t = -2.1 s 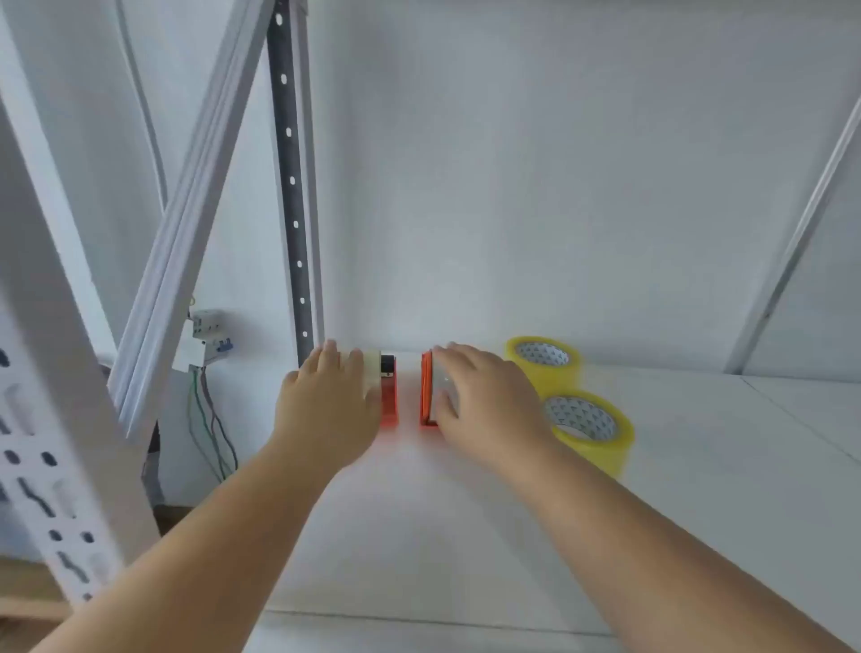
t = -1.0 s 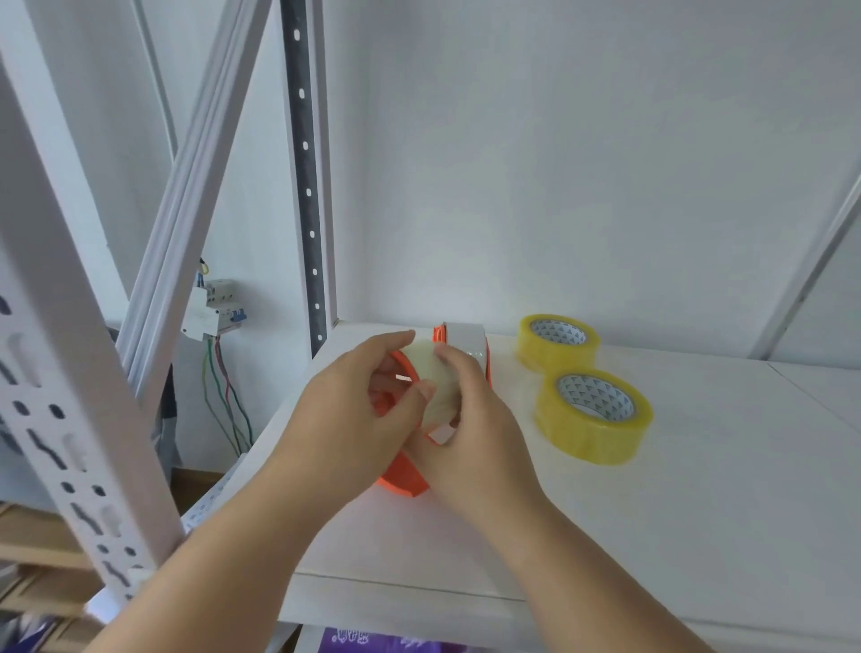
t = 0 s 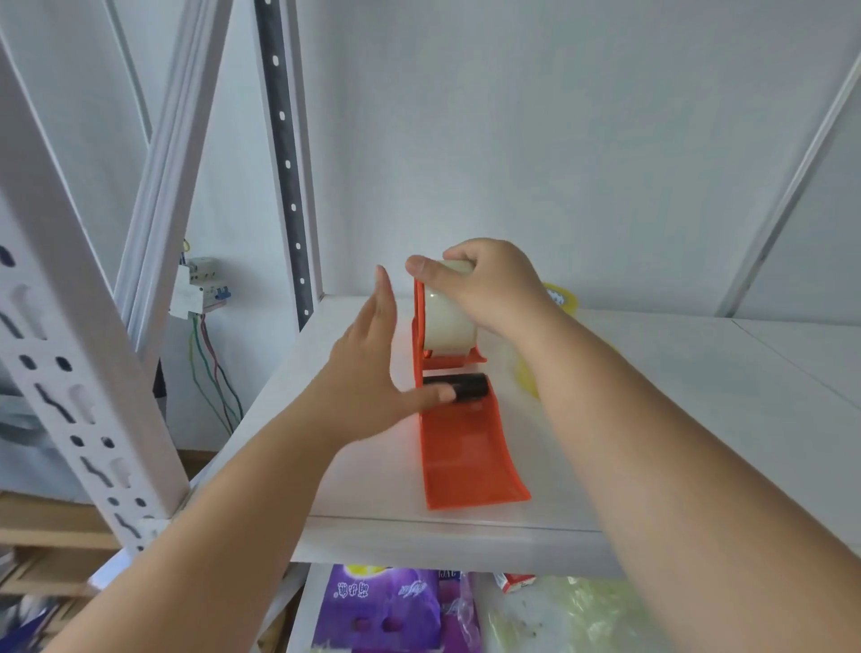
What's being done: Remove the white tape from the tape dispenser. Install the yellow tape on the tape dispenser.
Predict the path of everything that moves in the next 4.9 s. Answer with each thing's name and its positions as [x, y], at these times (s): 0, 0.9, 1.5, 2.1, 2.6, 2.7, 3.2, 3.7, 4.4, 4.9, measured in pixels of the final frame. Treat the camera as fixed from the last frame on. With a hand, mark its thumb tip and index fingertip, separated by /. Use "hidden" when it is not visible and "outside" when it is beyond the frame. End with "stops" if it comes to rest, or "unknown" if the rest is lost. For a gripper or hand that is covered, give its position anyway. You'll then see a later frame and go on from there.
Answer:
orange tape dispenser: [451, 404] [450, 390] [449, 381] [445, 380] [446, 379] [446, 378] [446, 377] [445, 379] [429, 384] [417, 410]
off-white tape roll: [448, 312] [534, 330] [537, 376] [541, 389] [529, 396] stops
yellow tape roll: [527, 374] [527, 374] [527, 374] [527, 374] [527, 374] [566, 351] [574, 307] [530, 294] [489, 314] [435, 332]
left hand: [458, 386]/[376, 260] [439, 298]/[445, 296] [439, 299]/[442, 292] [427, 310]/[430, 305] [431, 309]/[434, 306] [433, 310]/[436, 307] [434, 307]/[437, 305] [431, 311]/[437, 297] [403, 301]/[432, 294] [396, 276]/[431, 304]
right hand: [406, 254]/[441, 249] [516, 353]/[521, 287] [520, 403]/[507, 358] [552, 415]/[533, 389] [584, 336]/[569, 323] [591, 332]/[611, 326] [607, 318]/[595, 333] [560, 262]/[551, 243] [519, 280]/[499, 239] [469, 301]/[435, 252]

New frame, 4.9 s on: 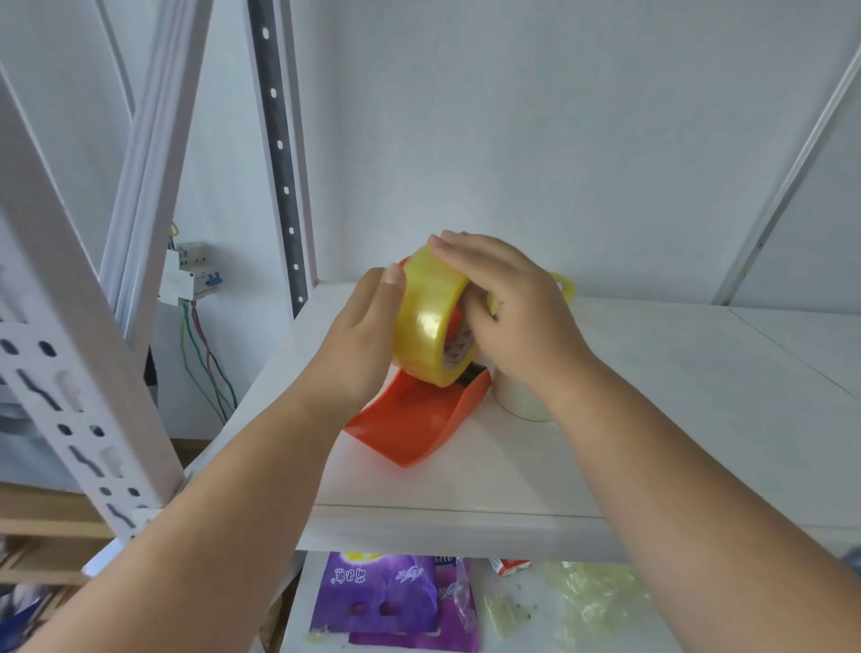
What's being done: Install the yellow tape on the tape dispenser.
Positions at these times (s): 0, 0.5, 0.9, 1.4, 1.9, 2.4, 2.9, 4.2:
orange tape dispenser: [417, 397] [409, 399] [412, 400] [438, 391] [448, 394] [454, 386] [461, 395] [464, 398]
yellow tape roll: [439, 316] [434, 321] [436, 320] [421, 352] [418, 354] [415, 355] [420, 359] [430, 353]
left hand: [396, 259]/[432, 289] [378, 275]/[426, 278] [380, 265]/[428, 301] [355, 302]/[405, 286] [412, 280]/[422, 279] [410, 277]/[438, 272] [462, 306]/[453, 299] [471, 309]/[451, 291]
right hand: [470, 286]/[435, 235] [459, 291]/[451, 251] [461, 271]/[442, 254] [420, 328]/[429, 299] [422, 312]/[422, 293] [476, 365]/[471, 336] [474, 338]/[457, 325] [478, 394]/[493, 348]

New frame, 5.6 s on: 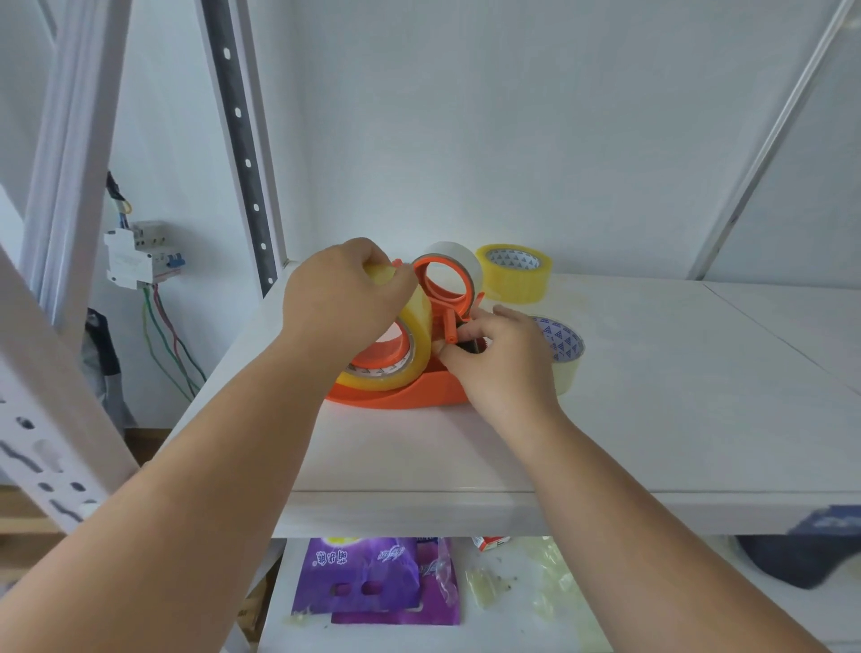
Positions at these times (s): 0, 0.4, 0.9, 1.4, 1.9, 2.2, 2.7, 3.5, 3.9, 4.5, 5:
orange tape dispenser: [428, 373] [428, 372] [433, 371] [435, 373] [441, 372] [445, 373] [445, 371] [447, 370] [446, 366] [446, 369] [448, 373]
yellow tape roll: [381, 337] [380, 335] [386, 334] [388, 329] [397, 339] [401, 340] [399, 340] [398, 341] [390, 331] [400, 341] [403, 341]
left hand: [402, 257]/[388, 268] [396, 253]/[386, 270] [422, 248]/[392, 263] [389, 241]/[384, 258] [465, 286]/[457, 271] [451, 282]/[448, 276] [462, 285]/[437, 283] [431, 274]/[437, 281] [398, 247]/[401, 252] [443, 274]/[401, 267] [431, 277]/[417, 289]
right hand: [436, 340]/[444, 336] [448, 340]/[446, 347] [456, 334]/[459, 348] [478, 319]/[481, 334] [499, 304]/[509, 323] [518, 314]/[529, 334] [534, 310]/[520, 284] [512, 301]/[529, 328] [557, 315]/[562, 328] [472, 291]/[479, 295] [504, 314]/[514, 328]

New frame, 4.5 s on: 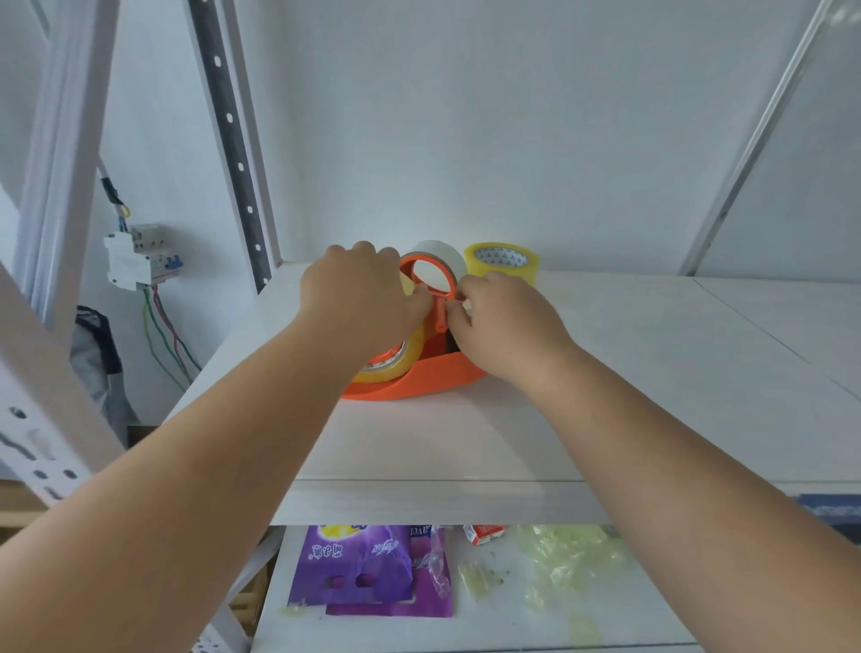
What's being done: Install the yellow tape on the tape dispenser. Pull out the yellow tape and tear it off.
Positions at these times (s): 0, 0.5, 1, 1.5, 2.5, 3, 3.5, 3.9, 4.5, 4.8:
orange tape dispenser: [426, 364] [427, 368] [427, 364] [434, 365] [429, 362] [438, 289] [460, 263] [430, 254] [425, 243] [434, 274]
yellow tape roll: [382, 337] [384, 336] [375, 329] [376, 330] [370, 330] [382, 299] [430, 307] [431, 312] [444, 305] [448, 319]
left hand: [421, 271]/[383, 265] [409, 274]/[399, 286] [395, 253]/[382, 264] [422, 281]/[417, 256] [385, 262]/[395, 277] [345, 192]/[376, 253] [364, 246]/[410, 273] [409, 303]/[419, 295] [340, 281]/[346, 271] [434, 295]/[407, 220]
right hand: [450, 287]/[460, 291] [483, 310]/[495, 323] [516, 317]/[541, 334] [558, 280]/[545, 272] [512, 295]/[506, 293] [515, 221]/[505, 242] [535, 199]/[505, 229] [475, 215]/[458, 255] [467, 263]/[442, 201] [451, 283]/[415, 240]

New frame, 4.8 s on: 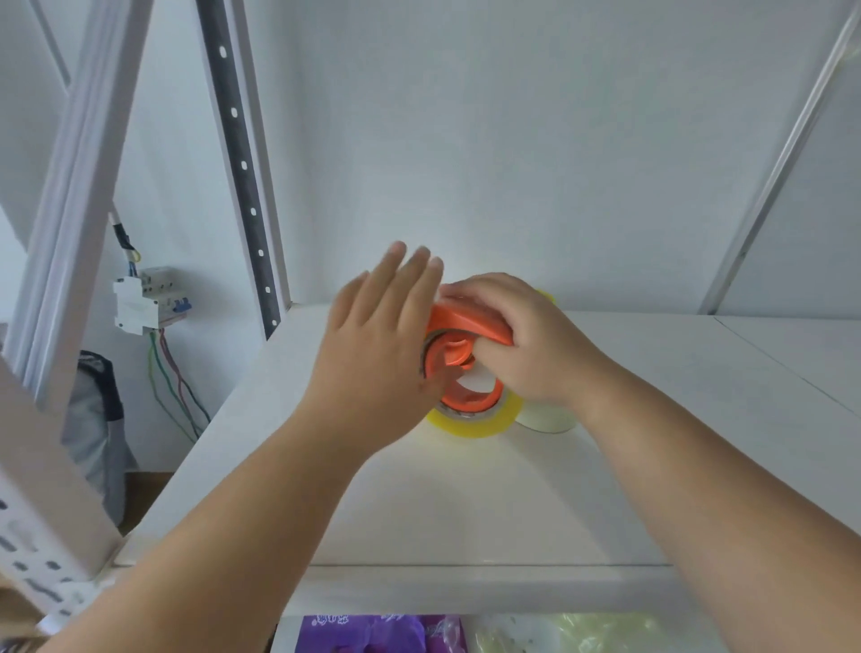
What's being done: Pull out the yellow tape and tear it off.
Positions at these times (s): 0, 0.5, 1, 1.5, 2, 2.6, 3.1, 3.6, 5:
orange tape dispenser: [455, 330] [407, 315] [378, 295] [333, 251] [334, 252] [345, 244] [397, 241] [429, 243] [483, 295]
yellow tape roll: [471, 378] [413, 354] [392, 336] [357, 290] [352, 289] [362, 283] [405, 277] [437, 281] [516, 297]
orange dispenser with white tape: [455, 353] [455, 353] [446, 333] [445, 359] [419, 401] [400, 403] stops
yellow tape roll: [519, 311] [519, 311] [519, 311] [519, 311] [519, 311] [515, 315] [525, 357] [515, 380] [515, 380]
left hand: [455, 353]/[426, 273] [378, 318]/[386, 285] [357, 301]/[353, 270] [319, 252]/[305, 218] [330, 247]/[309, 217] [347, 240]/[328, 207] [407, 239]/[388, 206] [439, 248]/[412, 219] [393, 276]/[402, 278]
right hand: [474, 340]/[435, 293] [465, 322]/[446, 268] [454, 334]/[459, 286] [471, 378]/[473, 316] [459, 434]/[456, 346] [514, 329]/[508, 315] [519, 363]/[503, 363] [481, 287]/[496, 271] [516, 288]/[503, 247]

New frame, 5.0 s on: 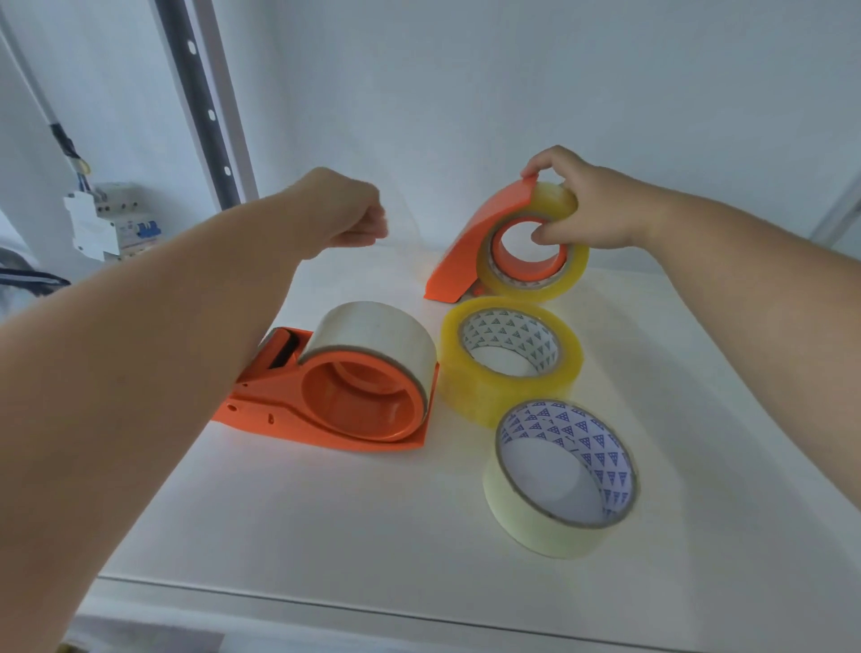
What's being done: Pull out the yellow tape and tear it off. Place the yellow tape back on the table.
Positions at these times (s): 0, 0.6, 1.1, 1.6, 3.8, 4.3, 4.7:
orange tape dispenser: [490, 242] [483, 239] [481, 237] [509, 203] [712, 249] [708, 242] [709, 277]
yellow tape roll: [531, 248] [527, 249] [526, 249] [558, 208] [732, 295] [732, 292] [757, 302]
left hand: [374, 210]/[384, 213] [323, 262]/[291, 272] [329, 237]/[345, 205] [380, 293]/[395, 268] [367, 307]/[384, 274] [355, 276]/[356, 267] [389, 221]/[399, 232]
right hand: [533, 236]/[523, 179] [542, 242]/[526, 187] [509, 252]/[504, 175] [434, 274]/[418, 271] [594, 305]/[577, 301] [598, 300]/[583, 288] [518, 279]/[505, 265]

